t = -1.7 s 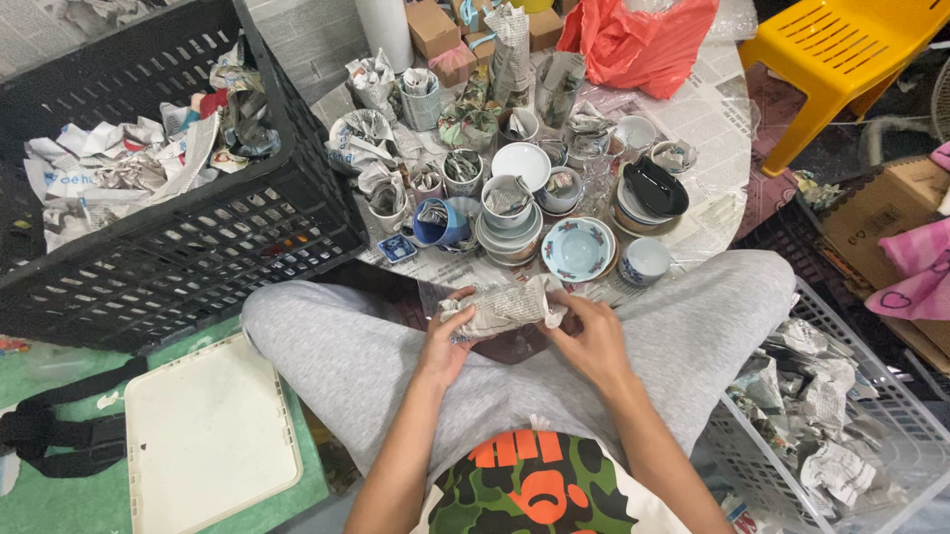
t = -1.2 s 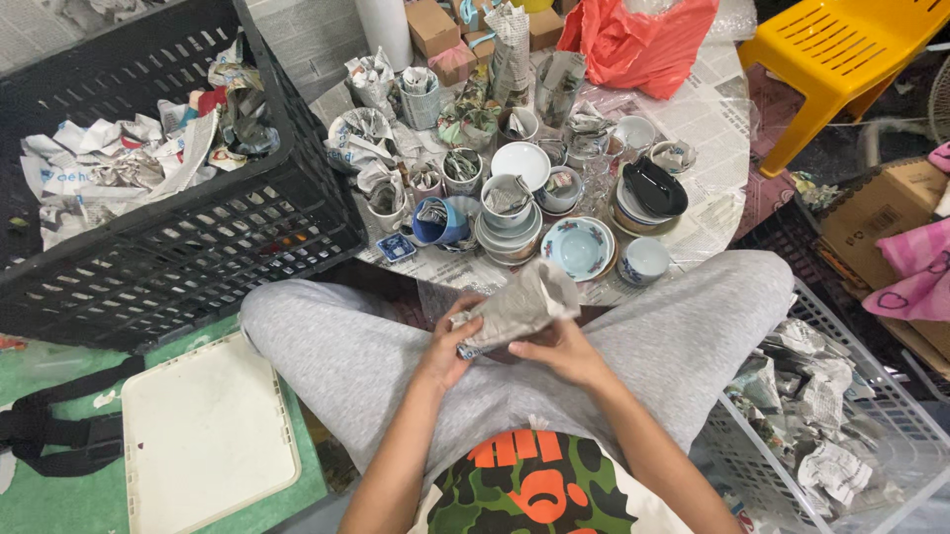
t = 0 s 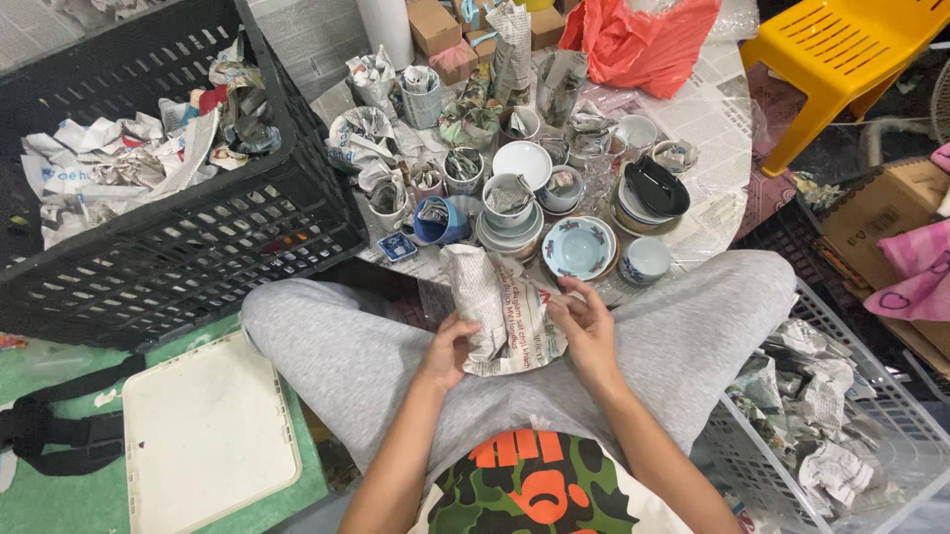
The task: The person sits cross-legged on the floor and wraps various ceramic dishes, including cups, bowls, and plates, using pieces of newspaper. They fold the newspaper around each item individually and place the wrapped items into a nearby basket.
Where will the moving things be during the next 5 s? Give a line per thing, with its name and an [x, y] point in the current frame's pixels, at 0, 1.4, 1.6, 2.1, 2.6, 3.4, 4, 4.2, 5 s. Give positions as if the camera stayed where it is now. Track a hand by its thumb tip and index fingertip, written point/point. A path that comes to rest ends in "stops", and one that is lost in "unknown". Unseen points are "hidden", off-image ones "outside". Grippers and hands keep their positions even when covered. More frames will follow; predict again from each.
small white ceramic cup: hidden [497, 328] [507, 340] [528, 337] [512, 349] [519, 347] [540, 322] [546, 319] [550, 318]
left hand: [475, 323]/[485, 301] [472, 320]/[490, 312] [474, 323]/[494, 318] [458, 314]/[487, 311] [486, 337]/[501, 335] [496, 324]/[485, 294] [497, 341]/[496, 300] [486, 339]/[497, 299] [489, 344]/[488, 328]
right hand: [551, 309]/[559, 281] [501, 341]/[519, 297] [498, 345]/[513, 316] [529, 357]/[551, 343] [519, 380]/[531, 358] [524, 368]/[541, 353] [548, 328]/[559, 323] [558, 318]/[565, 316] [559, 317]/[555, 304]

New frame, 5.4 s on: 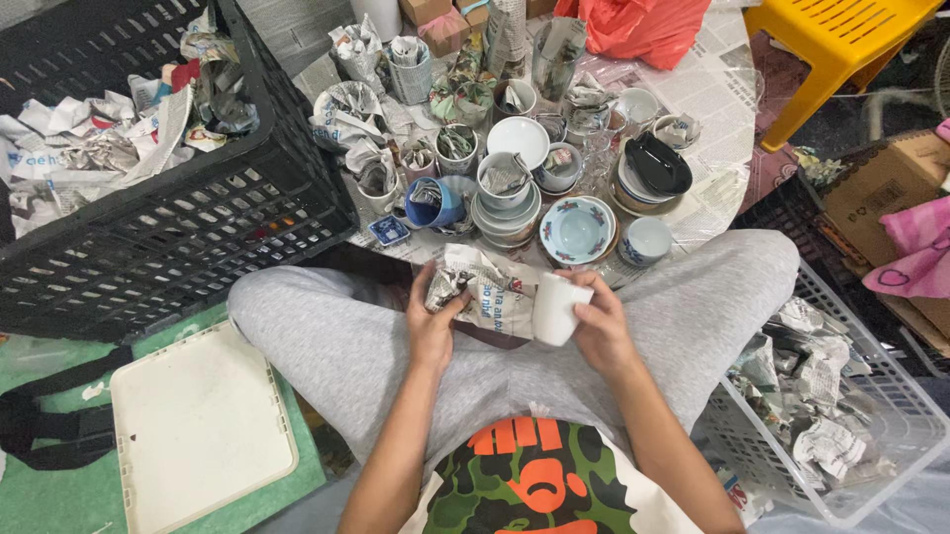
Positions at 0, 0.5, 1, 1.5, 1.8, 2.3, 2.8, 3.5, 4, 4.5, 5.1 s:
small white ceramic cup: [557, 309] [509, 359] [517, 351] [518, 348] [518, 327] [509, 332] [513, 331] [505, 330] [507, 327] [506, 318] [571, 263]
newspaper sheet with red lettering: [484, 291] [487, 288] [498, 295] [488, 304] [463, 290] [487, 299] [503, 306] [498, 311] [501, 311] [504, 314] [571, 258]
left hand: [463, 298]/[434, 266] [467, 301]/[464, 279] [430, 287]/[474, 294] [488, 308]/[478, 285] [457, 300]/[441, 263] [485, 307]/[477, 290] [493, 322]/[494, 306] [500, 327]/[495, 306] [491, 319]/[488, 304] [498, 330]/[501, 316] [507, 315]/[489, 272]
right hand: [579, 307]/[576, 287] [527, 374]/[496, 331] [530, 363]/[505, 322] [525, 356]/[505, 317] [519, 346]/[513, 295] [503, 360]/[505, 306] [504, 353]/[510, 301] [502, 357]/[515, 291] [501, 351]/[517, 288] [502, 346]/[517, 280] [558, 288]/[587, 234]

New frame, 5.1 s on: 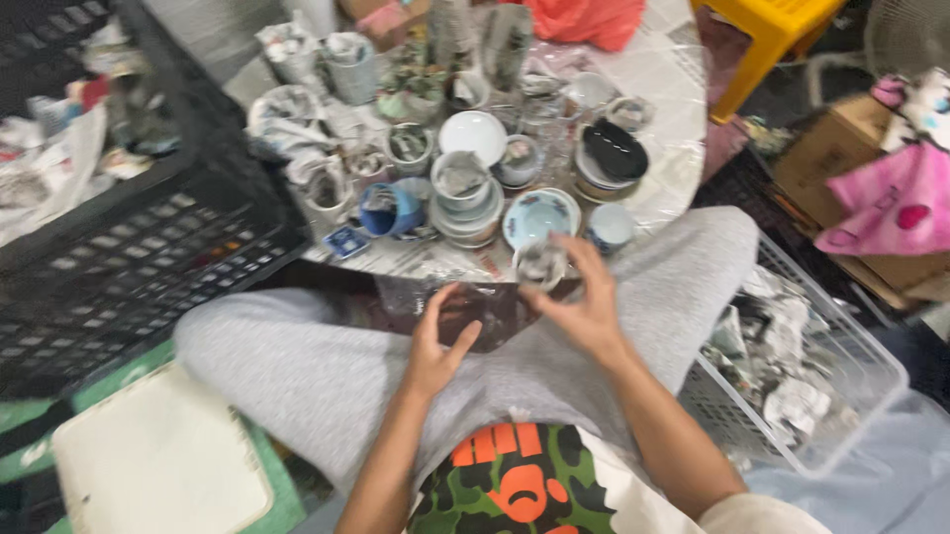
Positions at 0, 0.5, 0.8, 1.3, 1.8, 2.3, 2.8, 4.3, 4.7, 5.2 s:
small white ceramic cup: [539, 267] [709, 144] [686, 163] [670, 167] stops
newspaper sheet with red lettering: [539, 261] [718, 129] [694, 150] [675, 158] stops
cream two-handled bowl with dark pattern: hidden hidden hidden hidden hidden hidden hidden hidden [437, 301] [465, 319]
newspaper sheet with blue lettering: [285, 125] [285, 125] [285, 125] [285, 125] [285, 125] [285, 125] [287, 113] [396, 278] [436, 319] [454, 335]
crumpled newspaper wad with colour photo: hidden hidden hidden hidden hidden hidden hidden [391, 259] [439, 296] [472, 317]
left hand: [479, 324]/[457, 282] [492, 332]/[484, 297] [491, 331]/[490, 309] [496, 329]/[495, 310] [480, 324]/[479, 305] [440, 318]/[442, 305] [402, 313]/[407, 302] [398, 368]/[401, 304] [427, 338]/[437, 311] [459, 363]/[458, 317]
right hand: [528, 293]/[552, 237] [687, 146]/[710, 127] [668, 166]/[707, 142] [653, 184]/[695, 150] [690, 136]/[722, 92] [474, 77]/[477, 51] [312, 127]/[304, 109] [446, 315]/[425, 282] [462, 364]/[460, 320] [481, 346]/[475, 314]

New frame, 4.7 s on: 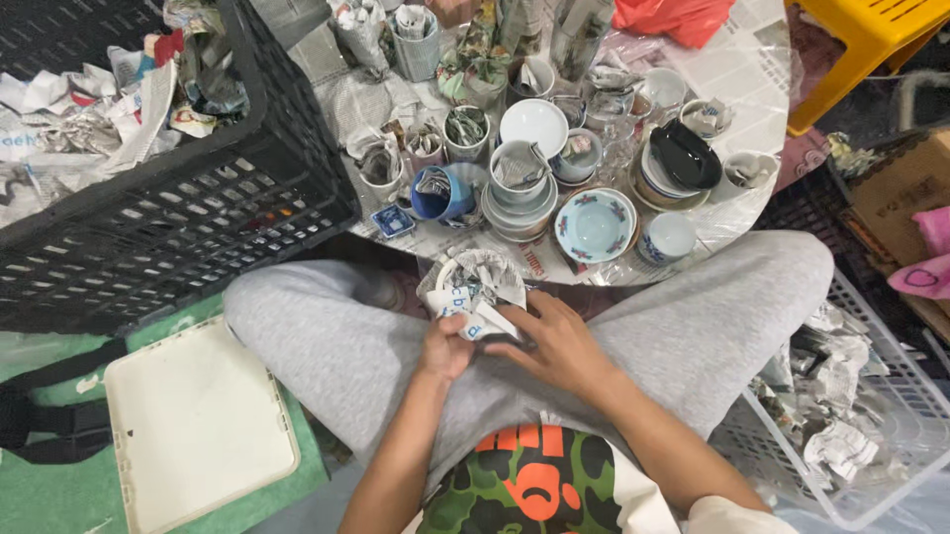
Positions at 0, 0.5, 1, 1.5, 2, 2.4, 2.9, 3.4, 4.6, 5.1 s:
cream two-handled bowl with dark pattern: [475, 283] [503, 305] [501, 308] [497, 306] [502, 315] [504, 312] [506, 311] [503, 312] [512, 319] [512, 320]
newspaper sheet with blue lettering: [472, 301] [488, 319] [488, 322] [484, 320] [482, 325] [485, 323] [491, 323] [476, 318] [485, 324] [495, 330]
crumpled newspaper wad with colour photo: [478, 279] [511, 305] [515, 300] [523, 297] [523, 271] [542, 257] [714, 249] [907, 327] [828, 352] [828, 352]
left hand: [462, 319]/[473, 293] [492, 349]/[495, 303] [491, 348]/[493, 305] [482, 341]/[487, 296] [480, 342]/[488, 303] [482, 341]/[487, 299] [484, 342]/[490, 300] [479, 339]/[489, 303] [487, 346]/[496, 312] [485, 346]/[497, 311]
right hand: [498, 352]/[500, 308] [519, 337]/[517, 303] [521, 330]/[526, 312] [543, 304]/[550, 291] [574, 277]/[568, 272] [596, 266]/[590, 261] [766, 286]/[795, 271] [949, 372]/outside [712, 352]/[735, 354] [777, 348]/[786, 348]

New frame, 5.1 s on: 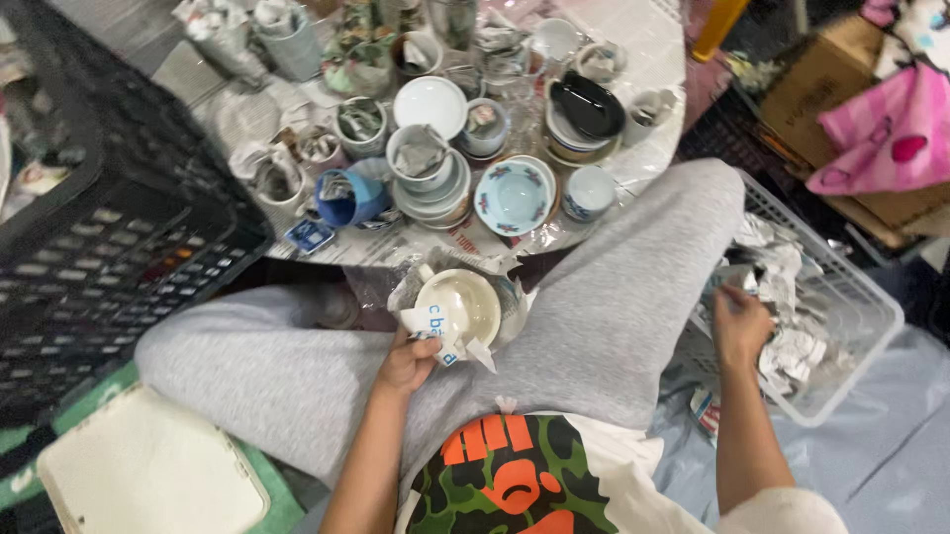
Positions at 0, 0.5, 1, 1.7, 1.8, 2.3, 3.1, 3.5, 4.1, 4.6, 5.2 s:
cream two-handled bowl with dark pattern: [457, 310] [448, 308] [454, 321] [440, 302] [444, 306] [424, 292] [470, 313] [495, 287] [501, 125] outside [657, 41]
newspaper sheet with blue lettering: [445, 322] [430, 323] [467, 321] [448, 300] [445, 303] [424, 339] [455, 356] [453, 364] [469, 358] [474, 365] [372, 272]
left hand: [434, 343]/[442, 304] [423, 346]/[429, 302] [419, 353]/[444, 317] [413, 343]/[430, 299] [398, 341]/[431, 296] [327, 314]/[382, 279] [412, 295]/[447, 285] [440, 330]/[435, 277] [446, 326]/[452, 305] [452, 327]/[469, 305] [459, 278]/[468, 268]
right hand: [716, 286]/[724, 284] [466, 319]/[497, 252] [516, 277]/[507, 268] [464, 362]/[469, 315] [455, 370]/[450, 335] [441, 423]/[422, 405] [485, 321]/[483, 296] [518, 287]/[512, 268] [535, 133]/[526, 120] outside [680, 47]/[681, 48]

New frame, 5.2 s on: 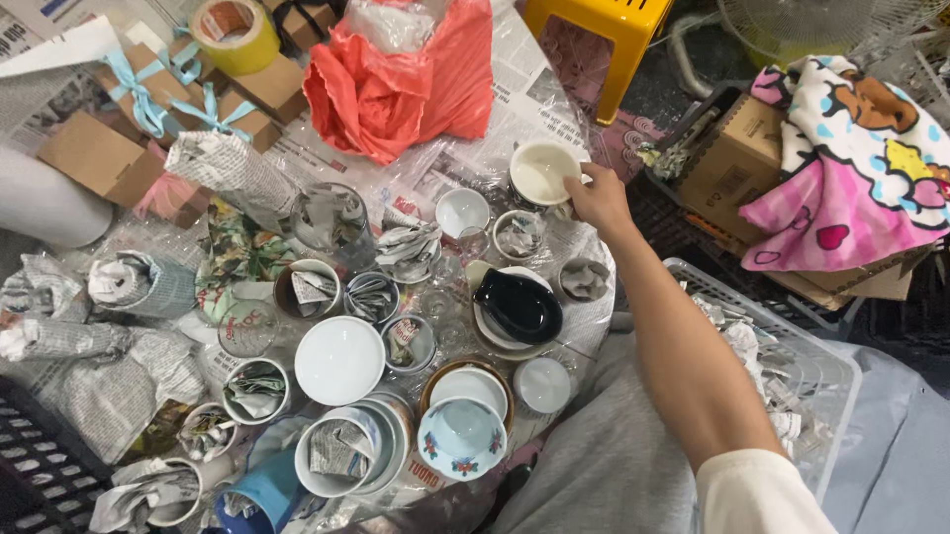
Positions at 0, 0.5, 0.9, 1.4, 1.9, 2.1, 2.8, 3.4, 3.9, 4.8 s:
cream two-handled bowl with dark pattern: [545, 174] [528, 184] stops
newspaper sheet with blue lettering: [319, 530] outside [338, 490] [297, 469] [322, 486] [323, 493] [325, 515] [317, 501] [321, 526] [417, 322]
left hand: [423, 488]/[429, 463] outside/[404, 532] [266, 492]/[290, 465] outside/[201, 444] [257, 517]/[259, 476] [262, 527]/[279, 489] outside outside/[261, 495] outside/[279, 527] [279, 506]/[282, 491]
right hand: [569, 180]/[570, 174] [520, 182]/[526, 155] [294, 503]/[259, 402] [332, 424]/[327, 354] [376, 446]/[353, 421] [376, 444]/[353, 443] [349, 415]/[343, 391] [341, 504]/[309, 470] [341, 522]/[313, 520] [442, 322]/[437, 305]

